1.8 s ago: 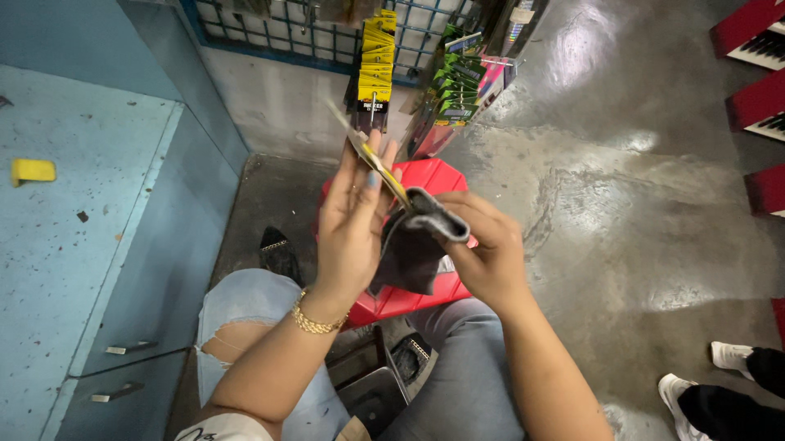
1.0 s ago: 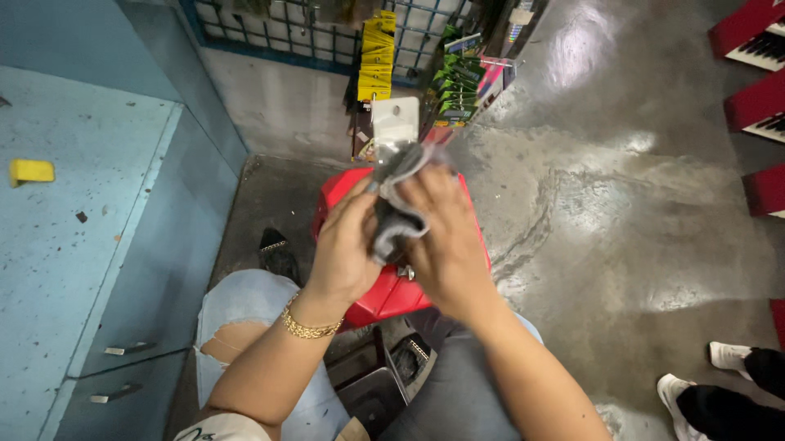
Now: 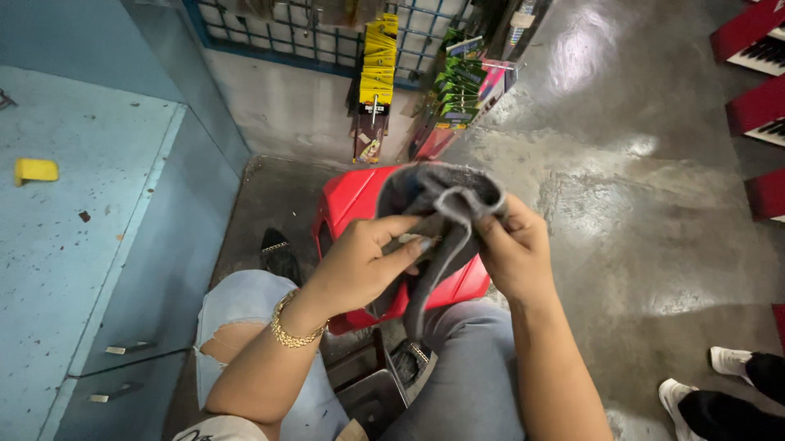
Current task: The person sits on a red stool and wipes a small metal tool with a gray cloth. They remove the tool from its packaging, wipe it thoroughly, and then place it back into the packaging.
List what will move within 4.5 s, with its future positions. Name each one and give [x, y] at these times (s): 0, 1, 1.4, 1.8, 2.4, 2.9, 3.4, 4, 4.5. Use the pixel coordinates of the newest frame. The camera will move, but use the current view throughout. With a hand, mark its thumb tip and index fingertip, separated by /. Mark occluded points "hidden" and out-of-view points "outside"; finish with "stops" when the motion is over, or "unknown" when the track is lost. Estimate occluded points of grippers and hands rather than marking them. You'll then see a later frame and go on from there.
gray cloth: [444, 220] [480, 189] [475, 193] [475, 195] [453, 213] [429, 242] [433, 236] [434, 226] [415, 246]
packet with yellow lure: [415, 239] [409, 198] [401, 203] [390, 209] [427, 222] [413, 209] [407, 200] [408, 201] [383, 185]
left hand: [432, 250]/[447, 231] [410, 250]/[390, 141] [406, 228]/[405, 158] [419, 225]/[416, 176] [445, 257]/[432, 175] [426, 233]/[426, 167] [415, 223]/[421, 163] [416, 221]/[414, 161] [393, 195]/[378, 144]
right hand: [473, 214]/[470, 207] [518, 184]/[504, 172] [506, 196]/[492, 182] [515, 201]/[502, 186] [425, 230]/[466, 177] [407, 256]/[421, 204] [416, 234]/[423, 209] [408, 240]/[417, 205] [420, 231]/[421, 221]

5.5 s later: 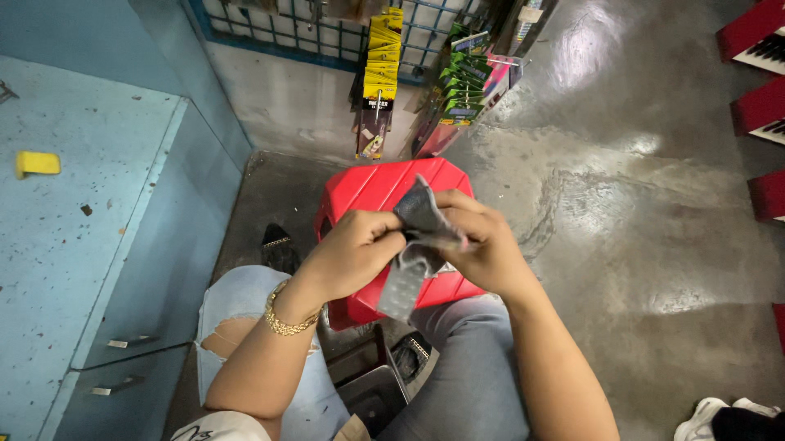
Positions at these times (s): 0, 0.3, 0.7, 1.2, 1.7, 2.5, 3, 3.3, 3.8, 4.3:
gray cloth: [423, 223] [441, 226] [450, 238] [460, 225] [451, 223] [465, 222] [454, 217] [483, 215] [468, 221] [449, 212]
packet with yellow lure: [407, 272] [418, 251] [428, 238] [435, 265] [445, 285] [449, 280] [440, 276] stops
left hand: [403, 246]/[404, 259] [403, 247]/[405, 267] [403, 239]/[407, 253] [424, 252]/[419, 277] [439, 268]/[417, 292] [445, 263]/[423, 291] [431, 252]/[413, 282] [435, 258]/[417, 285] [442, 260]/[417, 291] [432, 248]/[410, 284]
right hand: [422, 248]/[420, 237] [420, 237]/[437, 227] [436, 257]/[435, 240] [457, 219]/[456, 241] [452, 218]/[462, 201] [493, 201]/[491, 200] [442, 232]/[471, 192] [505, 193]/[488, 210] [488, 195]/[488, 203] [446, 228]/[472, 199]

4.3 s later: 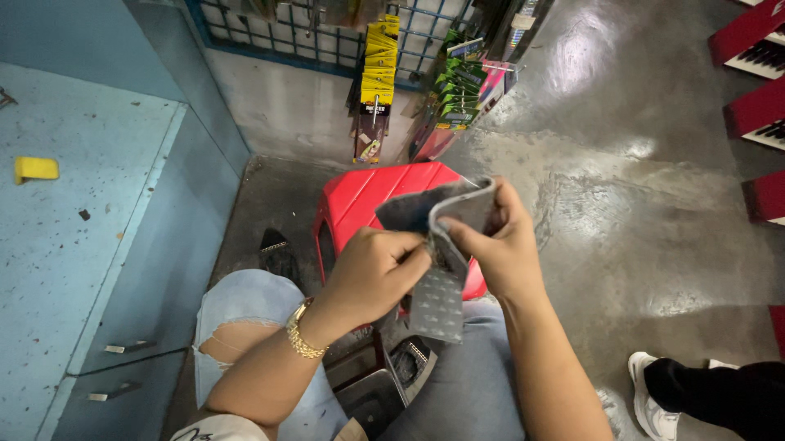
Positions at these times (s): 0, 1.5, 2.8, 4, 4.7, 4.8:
gray cloth: [446, 216] [467, 219] [481, 207] [422, 270] [472, 214] [469, 204]
packet with yellow lure: [438, 279] [439, 279] [395, 197] [408, 189] [553, 55] [556, 47]
left hand: [429, 251]/[408, 286] [429, 262]/[411, 291] [368, 207]/[401, 169] [397, 206]/[392, 175] [335, 183]/[349, 260] [333, 179]/[345, 254]
right hand: [443, 231]/[469, 202] [492, 206]/[485, 212] [546, 199]/[529, 185] [425, 239]/[429, 222] [549, 105]/[547, 102] [553, 94]/[552, 94]

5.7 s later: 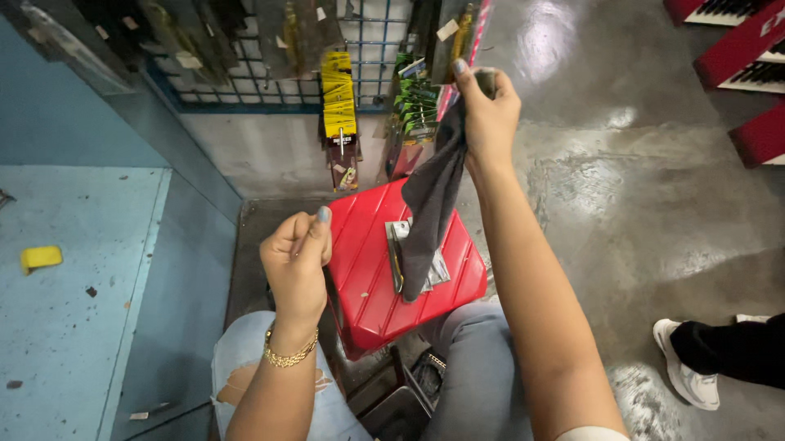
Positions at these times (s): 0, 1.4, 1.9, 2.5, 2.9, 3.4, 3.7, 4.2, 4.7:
gray cloth: [432, 196] [530, 193] [538, 158] [544, 176] [519, 153] [434, 184] [461, 195] [464, 193] [449, 206]
packet with silver lure: hidden [431, 248] [440, 226] [451, 153] [435, 181] [401, 203] [416, 208] [417, 209] [408, 199]
left hand: [326, 221]/[297, 263] [449, 264]/[416, 247] [449, 250]/[434, 239] [457, 183]/[449, 149] [441, 209]/[438, 181] [430, 215]/[425, 194] [430, 225]/[431, 211] [431, 233]/[429, 228] [413, 224]/[416, 220]
right hand: [462, 72]/[466, 86] [595, 154]/[597, 136] [619, 144]/[627, 112] [606, 150]/[574, 105] [561, 161]/[534, 120] [503, 168]/[481, 131] [510, 175]/[493, 139] [495, 182]/[481, 151] [484, 184]/[474, 156]

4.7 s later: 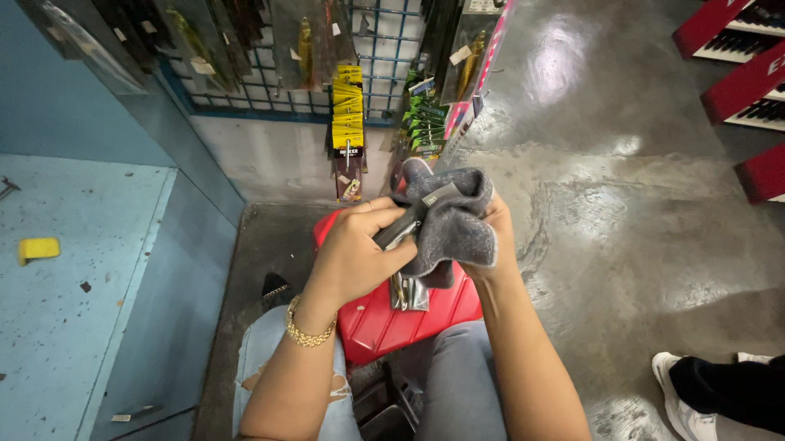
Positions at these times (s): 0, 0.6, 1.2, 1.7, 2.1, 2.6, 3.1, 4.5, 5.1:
gray cloth: [451, 227] [439, 230] [436, 239] [451, 227] [459, 224] [453, 225] [463, 212] [450, 235] [447, 230]
packet with silver lure: [411, 218] [404, 215] [402, 216] [411, 216] [414, 221] [414, 225] [399, 201] [414, 214] [413, 220]
left hand: [414, 244]/[417, 240] [411, 242]/[412, 234] [406, 243]/[404, 237] [416, 250]/[412, 245] [423, 253]/[419, 243] [424, 253]/[423, 245] [402, 234]/[400, 220] [417, 245]/[416, 234] [421, 249]/[420, 238]
right hand: [488, 207]/[480, 178] [468, 215]/[466, 188] [454, 217]/[457, 193] [440, 218]/[445, 196] [429, 218]/[439, 199] [427, 224]/[441, 202] [444, 216]/[461, 193] [439, 215]/[454, 201] [435, 218]/[448, 205]

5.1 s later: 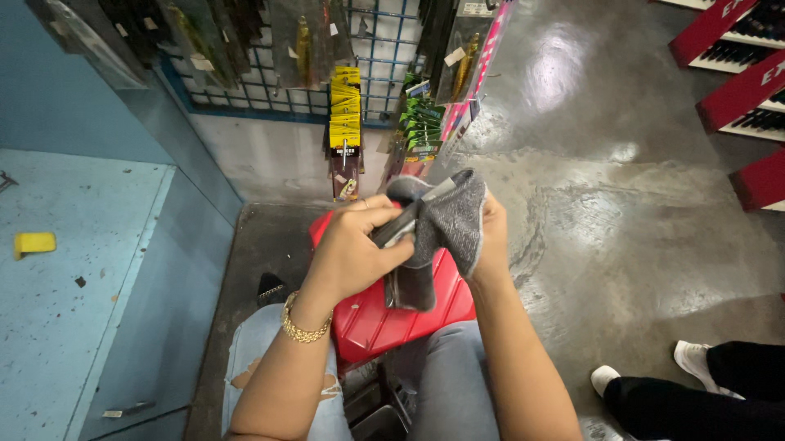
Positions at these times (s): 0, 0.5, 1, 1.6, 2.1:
gray cloth: [442, 229] [447, 230] [450, 226] [462, 225] [450, 231]
left hand: [415, 246]/[415, 235] [416, 240]/[416, 230] [420, 239]/[421, 229] [422, 240]/[422, 230] [402, 259]/[406, 245]

